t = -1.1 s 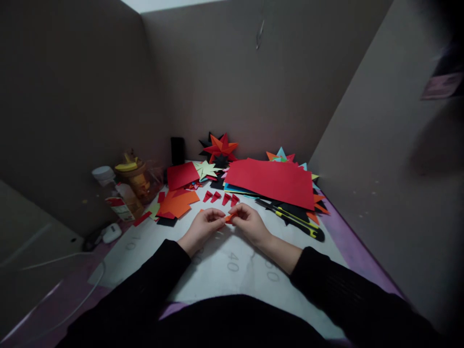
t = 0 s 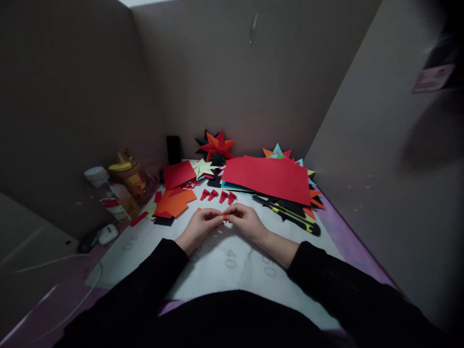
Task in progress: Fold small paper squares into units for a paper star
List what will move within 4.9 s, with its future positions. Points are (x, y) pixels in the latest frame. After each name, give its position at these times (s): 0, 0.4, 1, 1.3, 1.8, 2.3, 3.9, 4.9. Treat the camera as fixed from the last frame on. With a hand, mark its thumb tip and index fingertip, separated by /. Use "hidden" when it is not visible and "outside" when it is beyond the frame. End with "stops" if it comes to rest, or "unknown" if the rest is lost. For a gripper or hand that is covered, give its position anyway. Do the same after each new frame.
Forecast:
small orange folded paper unit: (224, 217) (225, 218) (223, 219) (223, 219) (224, 218) (223, 220) (242, 202) (240, 199)
left hand: (226, 218)/(225, 218) (226, 219)/(225, 220) (224, 216)/(222, 220) (221, 214)/(219, 219) (221, 214)/(218, 220) (223, 218)/(220, 211) (215, 205)/(218, 196) (199, 218)/(200, 223)
right hand: (226, 217)/(225, 215) (225, 217)/(226, 217) (225, 218)/(225, 218) (225, 217)/(227, 214) (227, 213)/(228, 213) (225, 217)/(229, 222) (247, 196)/(247, 200) (235, 213)/(233, 220)

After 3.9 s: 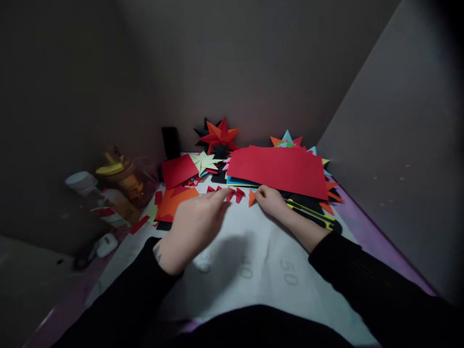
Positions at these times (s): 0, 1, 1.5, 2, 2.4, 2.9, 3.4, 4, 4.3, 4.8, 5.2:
stack of orange and red paper scraps: (174, 202) (174, 202) (174, 202) (174, 202) (174, 202) (179, 201) (179, 209) (166, 202) (163, 199) (155, 195) (151, 195)
left hand: (227, 211)/(229, 199) (206, 221)/(207, 226) unknown
right hand: (257, 192)/(256, 197) (245, 211)/(243, 219) unknown

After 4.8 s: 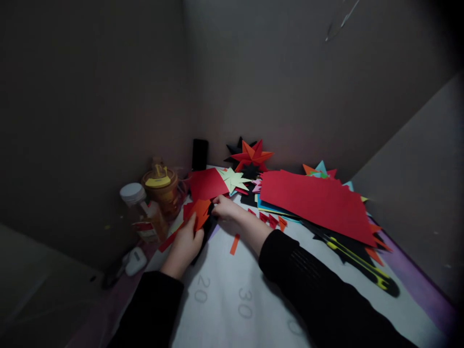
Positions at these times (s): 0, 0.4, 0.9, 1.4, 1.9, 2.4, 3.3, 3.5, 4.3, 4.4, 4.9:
stack of orange and red paper scraps: (198, 213) (196, 213) (197, 210) (171, 236) stops
long black paper strip: hidden hidden (207, 250) (245, 280) (257, 266) (260, 279) (211, 231) stops
small black paper piece: hidden hidden hidden (227, 234) (205, 228) (203, 224) (184, 201) (232, 227) (289, 246) (288, 245) (278, 244)
left hand: (199, 228)/(196, 213) (195, 226)/(191, 208) (198, 227)/(196, 211) (224, 230)/(209, 212) (257, 249)/(252, 235) (205, 239)/(199, 216) (185, 226)/(172, 206) (217, 239)/(203, 211) (278, 232)/(276, 236) (275, 232)/(274, 234) (267, 231)/(263, 223)
right hand: (214, 215)/(212, 209) (204, 212)/(209, 203) (215, 220)/(217, 206) (244, 238)/(248, 228) (266, 231)/(267, 227) (262, 241)/(262, 239) (225, 201)/(223, 198) (244, 226)/(242, 219) (296, 252)/(287, 242) (296, 255)/(286, 252) (295, 255)/(282, 250)

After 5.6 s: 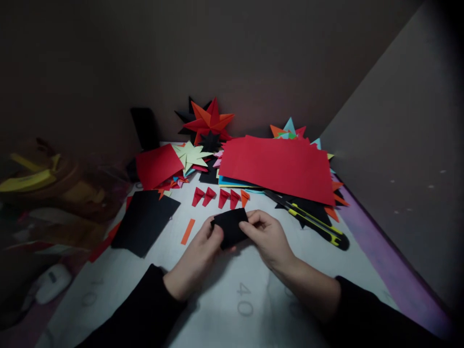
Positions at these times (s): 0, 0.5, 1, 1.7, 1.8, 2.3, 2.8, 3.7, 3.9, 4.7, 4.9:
small black paper piece: (231, 228) (229, 227) (233, 230) (235, 232) (235, 233) (233, 236) (234, 236) stops
left hand: (224, 224)/(230, 218) (234, 233)/(228, 219) (235, 236)/(232, 227) (223, 229)/(220, 229) (223, 229)/(219, 232) (222, 226)/(214, 223) (224, 228)/(219, 224) (224, 230)/(224, 222) (224, 229)/(223, 222) (220, 226)/(220, 224) (220, 226)/(219, 224)

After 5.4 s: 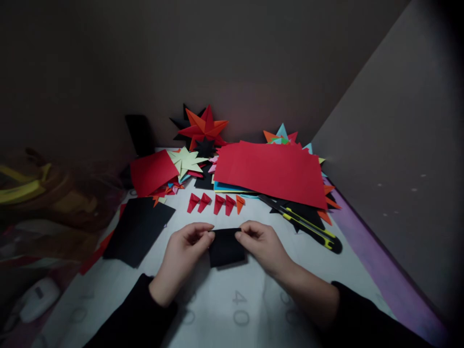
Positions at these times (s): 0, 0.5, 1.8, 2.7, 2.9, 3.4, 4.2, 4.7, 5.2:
small black paper piece: (226, 247) (222, 255) (222, 249) (214, 231) (210, 230) (211, 230) (214, 230) (217, 232) (219, 233)
yellow and black utility knife: (307, 227) (307, 227) (307, 227) (307, 227) (307, 227) (307, 227) (285, 219) (266, 225) (257, 232)
left hand: (215, 233)/(214, 229) (208, 244)/(210, 247) (217, 256)/(218, 250) (215, 251)/(213, 231) (210, 259)/(215, 244) (216, 271)/(214, 255) (210, 246)/(205, 223) (215, 253)/(216, 228) (216, 249)/(220, 227)
right hand: (236, 234)/(243, 241) (232, 239)/(233, 246) (217, 291)/(208, 277) (237, 258)/(231, 248) (226, 263)/(216, 246) (229, 250)/(224, 237) (281, 223)/(273, 211) (263, 228)/(252, 218) (252, 237)/(239, 228)

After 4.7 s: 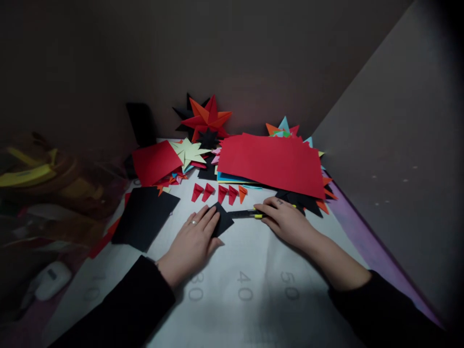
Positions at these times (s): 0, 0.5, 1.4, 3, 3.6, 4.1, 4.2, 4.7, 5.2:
small black paper piece: (221, 219) (223, 221) (221, 223) (218, 217) (216, 230) (215, 226) (217, 226) (225, 224) (226, 226)
black paper square: hidden hidden hidden hidden (205, 222) (171, 228) (163, 229) stops
yellow and black utility knife: (268, 213) (260, 219) (267, 239) (314, 221) stops
left hand: (220, 239)/(220, 216) (221, 235)/(224, 215) (220, 229)/(225, 218) (222, 225)/(226, 219) (203, 232)/(204, 219) (202, 224)/(197, 212) (211, 230)/(208, 212) (225, 220)/(218, 215) (223, 222)/(218, 218)
right hand: (265, 216)/(254, 207) (255, 224)/(242, 216) (255, 239)/(242, 228) (225, 240)/(215, 230) (228, 240)/(216, 221) (229, 239)/(217, 217) (229, 240)/(218, 217) (236, 221)/(236, 209) (240, 224)/(235, 224)

